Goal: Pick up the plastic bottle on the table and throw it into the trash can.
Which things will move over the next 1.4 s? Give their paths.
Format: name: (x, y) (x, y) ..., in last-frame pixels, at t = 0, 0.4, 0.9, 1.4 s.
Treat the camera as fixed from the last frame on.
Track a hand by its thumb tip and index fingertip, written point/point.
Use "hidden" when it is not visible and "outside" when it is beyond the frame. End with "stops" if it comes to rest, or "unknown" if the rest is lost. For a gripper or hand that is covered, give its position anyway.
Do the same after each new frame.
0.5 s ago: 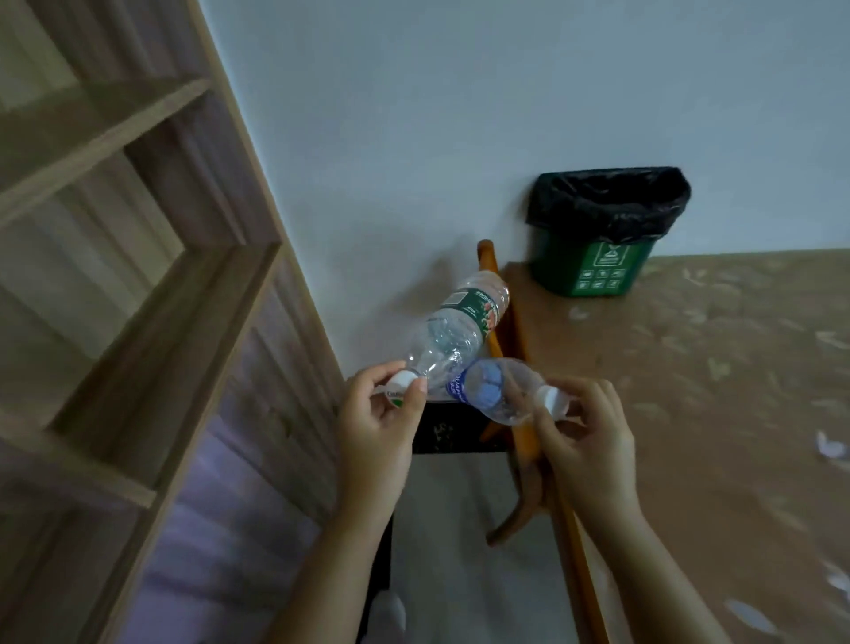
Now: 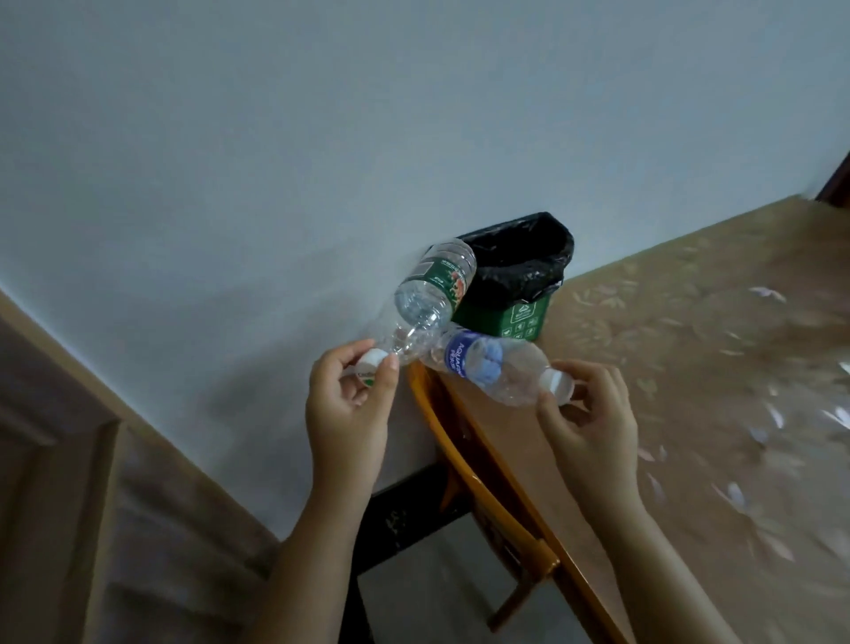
clear plastic bottle with green label: (424, 304) (467, 229) (496, 215) (496, 235)
clear plastic bottle with blue label: (489, 363) (555, 253) (566, 219) (553, 227)
left hand: (390, 357)/(374, 343) (445, 262)/(436, 250) (477, 230)/(469, 222) (480, 233)/(470, 221)
right hand: (538, 389)/(549, 370) (605, 275)/(615, 260) (596, 227)/(604, 210) (567, 221)/(571, 208)

